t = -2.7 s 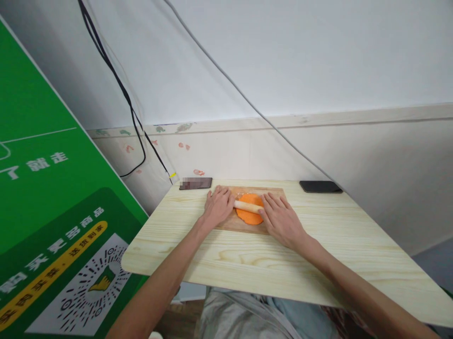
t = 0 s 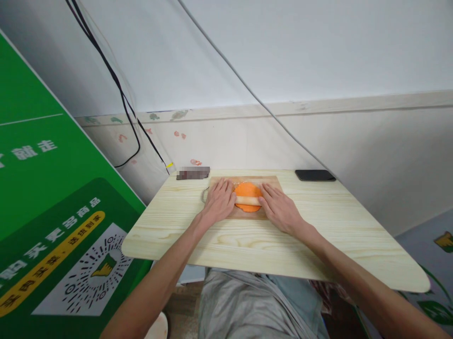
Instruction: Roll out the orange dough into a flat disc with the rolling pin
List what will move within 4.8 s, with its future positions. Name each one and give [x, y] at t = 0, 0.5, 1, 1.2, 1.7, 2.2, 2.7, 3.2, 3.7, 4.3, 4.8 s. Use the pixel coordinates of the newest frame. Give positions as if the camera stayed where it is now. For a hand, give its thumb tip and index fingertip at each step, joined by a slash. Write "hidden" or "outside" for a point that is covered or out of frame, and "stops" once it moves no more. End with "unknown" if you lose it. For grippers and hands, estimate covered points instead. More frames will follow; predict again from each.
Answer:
wooden rolling pin: [248, 201] [249, 204] [247, 192] [247, 190] [247, 186] [248, 182] [248, 180] [248, 181] [247, 183] stops
left hand: [232, 193]/[233, 182] [233, 199]/[234, 188] [236, 179]/[233, 172] [236, 175]/[235, 172] [233, 170]/[232, 175] [233, 165]/[231, 168] [233, 163]/[232, 165] [235, 164]/[233, 167] [235, 169]/[234, 172] stops
right hand: [260, 198]/[258, 186] [260, 208]/[259, 192] [256, 181]/[256, 173] [254, 180]/[252, 177] [254, 168]/[258, 175] [255, 165]/[259, 171] [255, 164]/[258, 169] [255, 166]/[258, 170] [256, 169]/[258, 173] stops

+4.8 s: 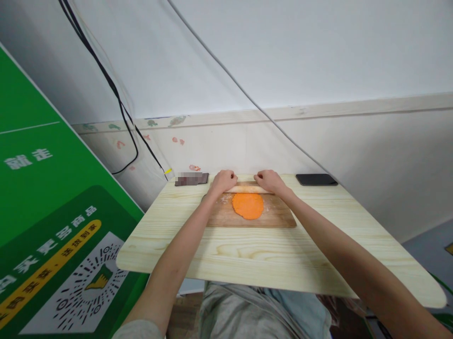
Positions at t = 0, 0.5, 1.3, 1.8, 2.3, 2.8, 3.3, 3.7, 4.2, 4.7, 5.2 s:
wooden rolling pin: [247, 189] [247, 189] [246, 199] [246, 208] [246, 211] [245, 199] [244, 193] [250, 179] stops
left hand: [233, 176]/[233, 179] [232, 177]/[233, 180] [233, 189]/[234, 185] [233, 204]/[234, 192] [232, 211]/[234, 197] [233, 191]/[232, 190] [225, 178]/[230, 180] [232, 189]/[237, 185] [242, 192]/[243, 182] [258, 217]/[259, 204] [256, 210]/[252, 207]
right hand: [256, 176]/[257, 180] [256, 176]/[257, 181] [255, 189]/[258, 181] [256, 208]/[256, 192] [255, 218]/[255, 196] [248, 191]/[249, 182] [254, 196]/[252, 193] [263, 185]/[264, 185] stops

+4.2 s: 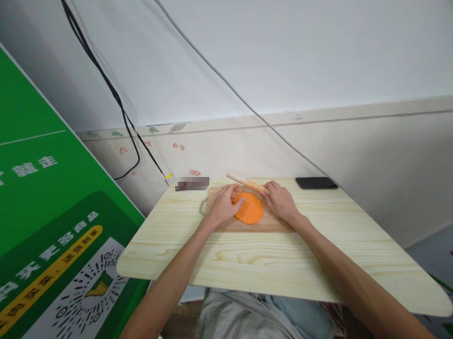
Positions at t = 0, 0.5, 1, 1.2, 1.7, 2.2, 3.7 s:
wooden rolling pin: [250, 185] [250, 186] [251, 186] [250, 186] [252, 185] [253, 185] [256, 177]
orange dough disc: [248, 208] [249, 208] [249, 207] [249, 207] [247, 199] [237, 189] [249, 205]
left hand: [242, 198]/[243, 187] [258, 222]/[260, 210] [256, 215]/[252, 212] [248, 216]/[250, 215] [243, 199]/[247, 200] [230, 186]/[232, 187] [229, 196]/[238, 193]

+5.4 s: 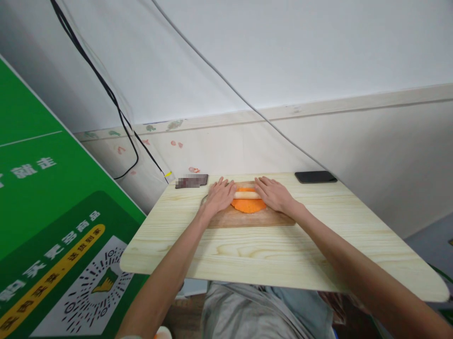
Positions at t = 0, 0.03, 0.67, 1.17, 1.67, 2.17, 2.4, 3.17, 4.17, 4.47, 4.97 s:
left hand: [234, 187]/[234, 182] [234, 188]/[234, 183] [233, 201]/[234, 191] [234, 196]/[236, 190] [233, 184]/[233, 179] [232, 196]/[233, 188] [233, 186]/[232, 179] [230, 178]/[231, 178] stops
right hand: [256, 188]/[254, 182] [256, 189]/[253, 182] [258, 202]/[258, 189] [257, 198]/[255, 187] [255, 184]/[255, 178] [258, 198]/[256, 187] [256, 187]/[254, 180] [256, 175]/[259, 179] [261, 181]/[260, 178] [260, 179]/[262, 181] [260, 176]/[262, 178]

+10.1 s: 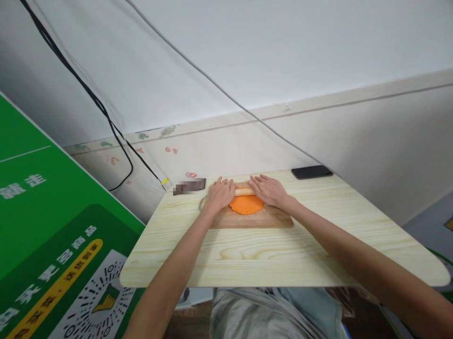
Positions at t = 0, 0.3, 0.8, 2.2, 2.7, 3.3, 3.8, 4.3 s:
wooden rolling pin: [244, 192] [244, 192] [245, 203] [242, 195] stops
left hand: [232, 185]/[233, 183] [232, 185]/[233, 185] [236, 204]/[235, 192] [243, 194]/[238, 189] [243, 195]/[237, 190] [244, 195]/[237, 190] [244, 195]/[237, 190] [239, 192]/[237, 191]
right hand: [250, 184]/[250, 182] [250, 184]/[250, 181] [255, 209]/[252, 190] [248, 193]/[247, 187] stops

